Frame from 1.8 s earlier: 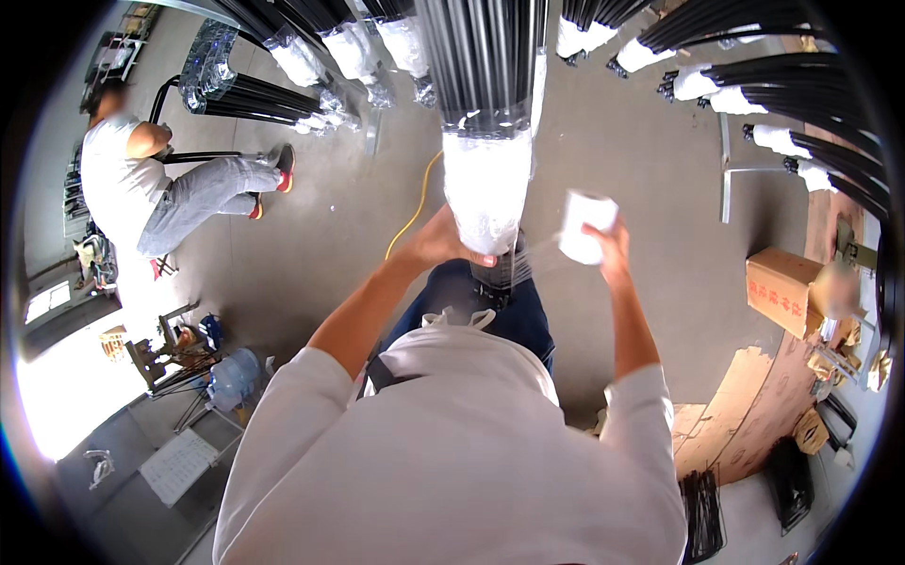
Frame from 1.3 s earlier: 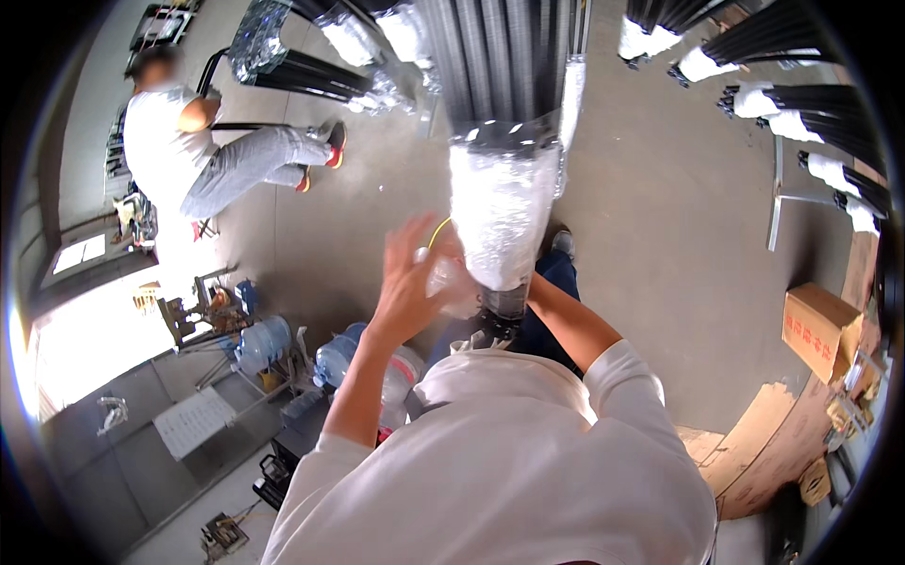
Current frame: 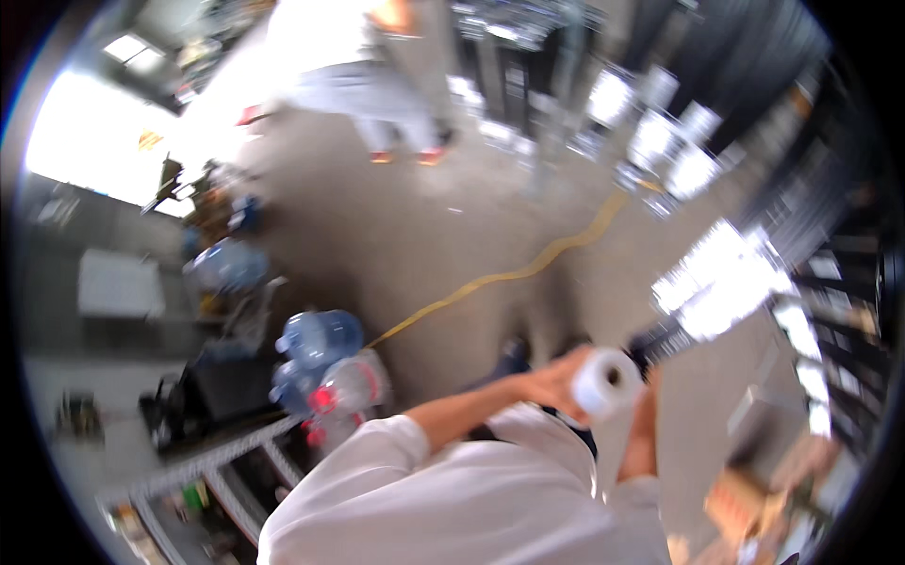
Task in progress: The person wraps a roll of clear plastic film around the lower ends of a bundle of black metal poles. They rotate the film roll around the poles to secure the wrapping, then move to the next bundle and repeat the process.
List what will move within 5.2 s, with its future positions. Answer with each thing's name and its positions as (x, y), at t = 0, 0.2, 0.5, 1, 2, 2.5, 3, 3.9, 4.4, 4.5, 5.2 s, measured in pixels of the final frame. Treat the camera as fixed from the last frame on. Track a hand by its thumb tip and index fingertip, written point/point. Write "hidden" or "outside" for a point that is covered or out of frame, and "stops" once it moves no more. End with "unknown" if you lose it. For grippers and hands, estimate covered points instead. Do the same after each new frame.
roll of clear plastic film: (605, 383) (611, 388) (639, 396) (632, 405) (619, 338) (579, 399) (607, 426) (669, 381) (627, 376) (626, 377) (601, 414)
bundle of black metal poles: (764, 247) (764, 247) (764, 247) (765, 278) (761, 275) (761, 275) (761, 275) (759, 295) (738, 276) (735, 272) (736, 281)
left hand: (588, 427)/(614, 357) (593, 421)/(607, 363) (621, 420)/(631, 370) (677, 347)/(683, 316) (612, 373)/(620, 315) (572, 430)/(586, 383) (582, 461)/(609, 403) (640, 402)/(648, 361) (622, 389)/(631, 331) (615, 383)/(642, 327) (645, 399)/(660, 364)
right hand: (650, 357)/(645, 346) (629, 424)/(636, 387) (619, 397)/(669, 400) (621, 410)/(665, 398) (657, 349)/(637, 330) (651, 322)/(613, 309) (596, 450)/(638, 395) (673, 341)/(665, 335) (612, 335)/(603, 328) (613, 339)/(604, 332) (616, 425)/(623, 400)

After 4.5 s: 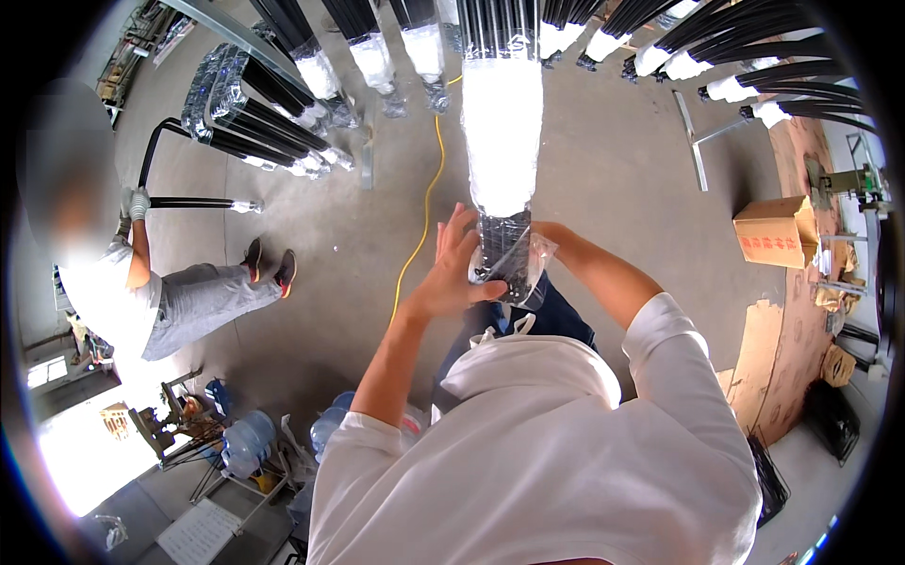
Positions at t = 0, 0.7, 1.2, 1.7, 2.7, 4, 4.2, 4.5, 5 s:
roll of clear plastic film: (536, 257) (528, 315) (521, 342) (518, 335) (426, 278) (430, 192) (492, 202) (527, 237) (537, 270)
bundle of black metal poles: (502, 92) (520, 96) (483, 88) (468, 86) (468, 86) (462, 77) (448, 77) (443, 84) (457, 80)
left hand: (503, 286)/(480, 220) (540, 277)/(531, 231) (506, 265)/(504, 217) (534, 280)/(504, 263) (447, 313)/(414, 268) (492, 236)/(446, 213) (471, 231)/(437, 214) (464, 241)/(428, 214) (454, 264)/(490, 238)
right hand: (492, 240)/(480, 242) (543, 316)/(544, 282) (566, 346)/(533, 293) (566, 344)/(528, 287) (461, 186)/(439, 199) (448, 197)/(443, 178) (473, 181)/(471, 172) (550, 204)/(496, 211) (585, 224)/(494, 245)

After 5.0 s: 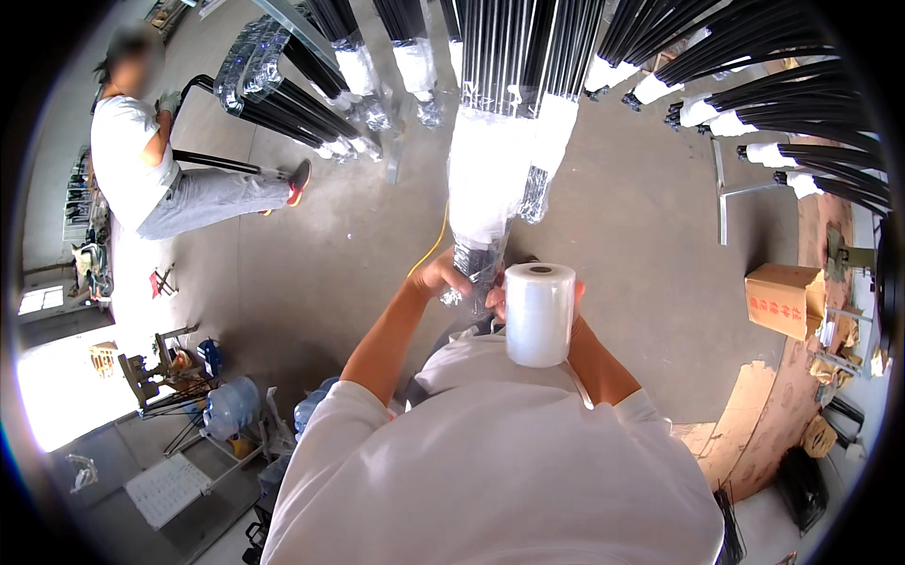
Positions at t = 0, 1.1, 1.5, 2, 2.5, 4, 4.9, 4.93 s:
roll of clear plastic film: (539, 314) (568, 278) (552, 235) (572, 243) (675, 298) outside (637, 103) (634, 105)
bundle of black metal poles: (495, 113) (530, 113) (515, 102) (498, 72) outside stops
bundle of black metal poles: (629, 35) (629, 35) (629, 35) (629, 35) (629, 35) (653, 41) (592, 17) (590, 19)
left hand: (461, 292)/(501, 271) (463, 208)/(521, 223) (471, 226)/(497, 213) (455, 208)/(472, 198) (453, 153)/(463, 147) unknown
right hand: (594, 279)/(503, 281) (628, 263)/(560, 233) (604, 219)/(535, 195) (615, 222)/(561, 207) (710, 288)/(673, 258) outside (653, 82)/(627, 69) (650, 84)/(626, 73)

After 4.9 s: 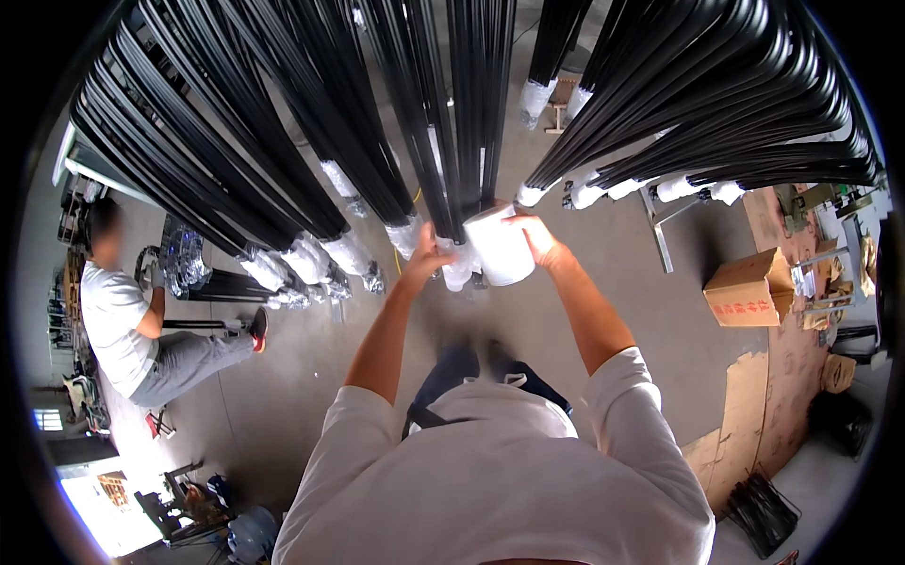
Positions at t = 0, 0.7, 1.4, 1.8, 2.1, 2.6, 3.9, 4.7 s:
roll of clear plastic film: (499, 246) (514, 292) (572, 357) (656, 470) (662, 451) (583, 306) (539, 306) (527, 242)
bundle of black metal poles: (448, 148) (442, 207) (455, 204) (478, 200) (479, 198) (463, 185) (445, 143) (445, 143)
left hand: (455, 253)/(451, 229) (461, 313)/(458, 294) (482, 292)/(476, 278) (457, 272)/(488, 256) (454, 271)/(483, 254) (447, 251)/(471, 240) (500, 299)/(498, 296) (430, 236)/(434, 232)
right hand: (508, 220)/(488, 208) (530, 277)/(493, 250) (600, 398)/(556, 283) (620, 503)/(635, 475) (666, 482)/(655, 383) (634, 287)/(563, 263) (537, 292)/(512, 275) (500, 259)/(544, 242)

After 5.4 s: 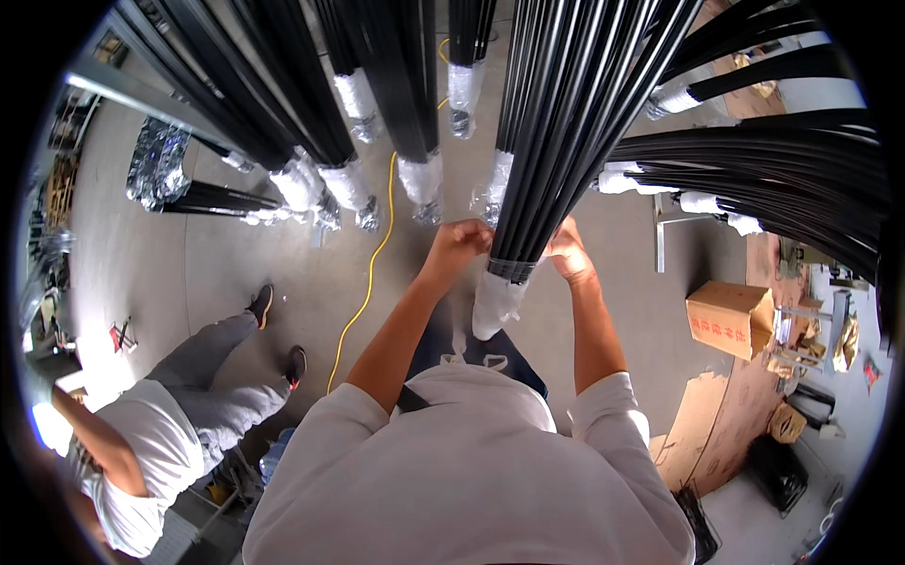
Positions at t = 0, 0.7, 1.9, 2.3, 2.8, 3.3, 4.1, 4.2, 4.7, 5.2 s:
roll of clear plastic film: (530, 230) (490, 238) (503, 242) (447, 265) (505, 394) (539, 418) (407, 302) (415, 279) (396, 347) (501, 406)
bundle of black metal poles: (554, 155) (560, 169) (592, 159) (602, 149) (560, 240) (578, 247) (536, 236) (544, 262) stops
left hand: (488, 235)/(493, 241) (513, 277)/(495, 223) (509, 258)/(532, 226) (412, 252)/(460, 238) (495, 424)/(510, 353) (526, 273)/(526, 254) (497, 290)/(485, 253) (446, 302)/(417, 251) (415, 392)/(395, 335) (468, 425)/(469, 367)
right hand: (539, 252)/(534, 198) (555, 283)/(550, 232) (499, 311)/(509, 276) (512, 309)/(527, 276) (517, 345)/(529, 308) (514, 445)/(569, 385) (446, 252)/(435, 246) (450, 248)/(436, 241) (476, 286)/(437, 271) (482, 444)/(515, 382)

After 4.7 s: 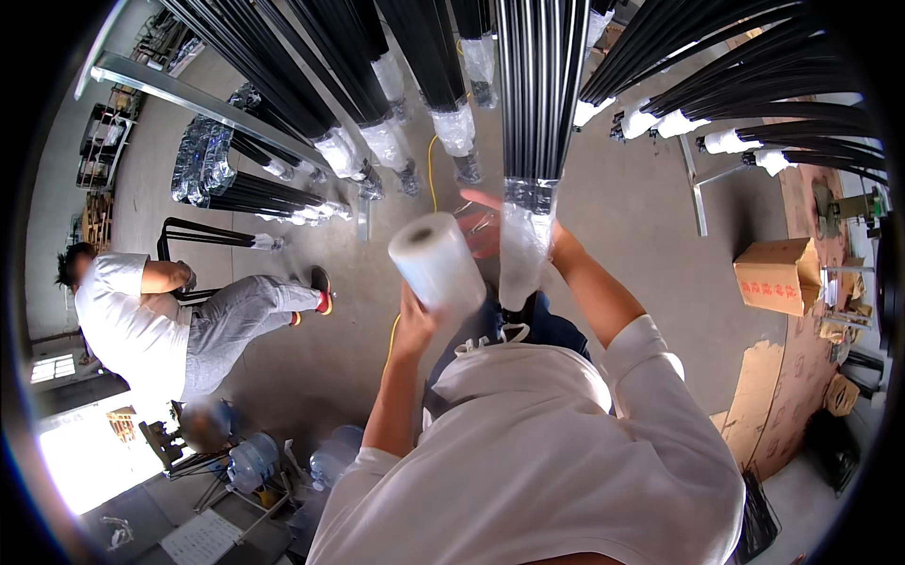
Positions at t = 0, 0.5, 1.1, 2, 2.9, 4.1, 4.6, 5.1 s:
roll of clear plastic film: (436, 266) (546, 320) (577, 236) (507, 263) (597, 330) (504, 313) (577, 352) (608, 379)
bundle of black metal poles: (536, 127) (536, 127) (561, 154) (573, 93) (592, 127) (594, 113) stops
left hand: (455, 306)/(434, 260) (513, 341)/(509, 278) (547, 249)/(554, 231) (529, 295)/(498, 250) (596, 212)/(582, 185) (527, 329)/(487, 290) (581, 388)/(556, 326) (577, 325)/(574, 307)
right hand: (507, 199)/(471, 199) (530, 361)/(559, 298) (565, 244)/(574, 226) (543, 206)/(523, 209) (600, 350)/(632, 298) (532, 237)/(495, 232) (627, 310)/(616, 294) (609, 404)/(622, 340)

